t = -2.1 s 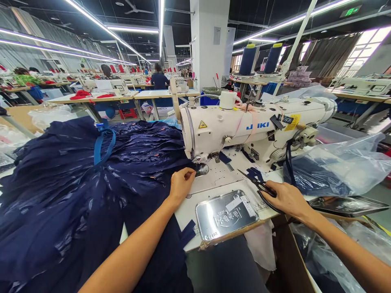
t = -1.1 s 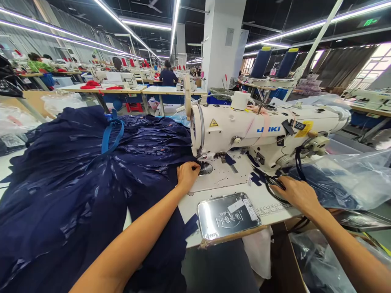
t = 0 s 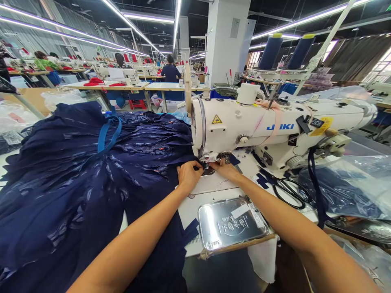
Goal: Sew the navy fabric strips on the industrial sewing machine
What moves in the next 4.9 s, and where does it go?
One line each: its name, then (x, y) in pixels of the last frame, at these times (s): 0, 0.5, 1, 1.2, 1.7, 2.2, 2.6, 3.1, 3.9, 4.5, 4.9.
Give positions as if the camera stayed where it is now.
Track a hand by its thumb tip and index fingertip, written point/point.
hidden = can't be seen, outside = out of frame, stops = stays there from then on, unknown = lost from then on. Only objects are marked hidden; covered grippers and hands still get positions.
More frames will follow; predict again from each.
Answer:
right hand: (209, 163)/(209, 166) (206, 165)/(202, 166) stops

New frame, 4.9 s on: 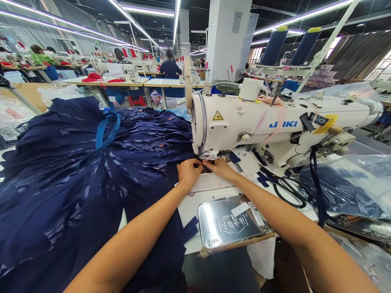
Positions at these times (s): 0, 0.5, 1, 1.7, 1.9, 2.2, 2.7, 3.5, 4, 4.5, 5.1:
left hand: (201, 164)/(203, 165) (203, 172)/(205, 176) (192, 159)/(194, 162) (192, 167)/(193, 170) (191, 170)/(191, 173) (191, 171)/(190, 175) stops
right hand: (203, 164)/(202, 164) (212, 179)/(210, 181) (212, 161)/(212, 165) (210, 169)/(204, 168) (210, 168)/(204, 168) (210, 174)/(205, 173) (209, 174)/(204, 174) stops

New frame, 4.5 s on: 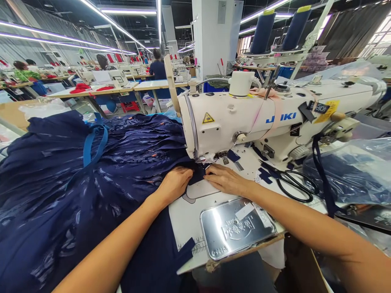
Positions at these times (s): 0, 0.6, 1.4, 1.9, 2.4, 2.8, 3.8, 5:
navy fabric piece with strap: (157, 225) (157, 227) (157, 228) (158, 230) (157, 229) (159, 227) (162, 226) (166, 222)
left hand: (190, 176)/(192, 182) (189, 177)/(192, 183) (188, 175)/(192, 178) (190, 184)/(202, 179) (188, 181)/(201, 176) (188, 177)/(200, 173) (187, 168)/(195, 164) (187, 166)/(193, 164)
right hand: (209, 180)/(204, 180) (208, 180)/(204, 180) (208, 180)/(203, 178) (209, 180)/(204, 179) (209, 180)/(203, 176) (209, 179)/(202, 172) unknown

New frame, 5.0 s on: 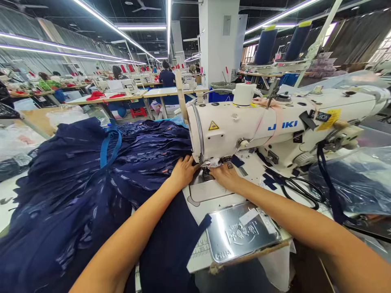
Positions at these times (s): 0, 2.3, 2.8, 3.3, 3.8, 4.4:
black and yellow spray can: hidden outside outside outside outside (200, 267)
white spray can cap: hidden outside outside (240, 252) (250, 174) (240, 180)
left hand: (192, 170)/(198, 168) outside unknown

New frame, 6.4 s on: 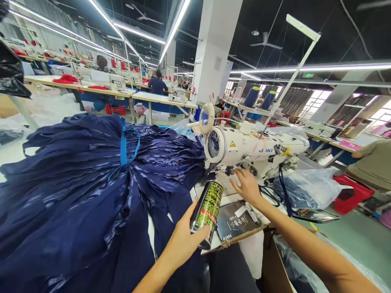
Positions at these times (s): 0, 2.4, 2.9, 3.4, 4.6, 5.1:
black and yellow spray can: (207, 213) outside hidden hidden outside hidden
navy fabric piece with strap: (171, 213) (171, 213) (171, 213) (171, 213) (170, 224) (188, 206)

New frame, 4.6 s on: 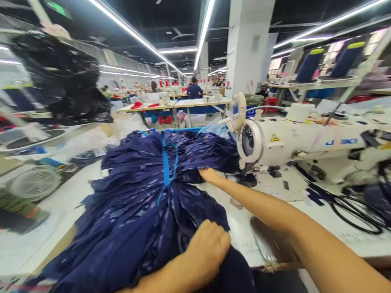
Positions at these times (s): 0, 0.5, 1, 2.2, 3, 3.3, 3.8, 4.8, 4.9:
navy fabric piece with strap: (205, 220) (222, 205) hidden (223, 215) (221, 233) (224, 237) (223, 238) (220, 234) (220, 233)
left hand: (219, 242)/(220, 247) (210, 186)/(219, 186) unknown
right hand: (195, 168)/(187, 172) (210, 176)/(210, 171) (322, 189)/(319, 192) (251, 179)/(253, 177) (254, 185)/(256, 186) (253, 183)/(253, 187) (251, 185)/(251, 187) (253, 188)/(246, 186) (254, 185)/(246, 183)

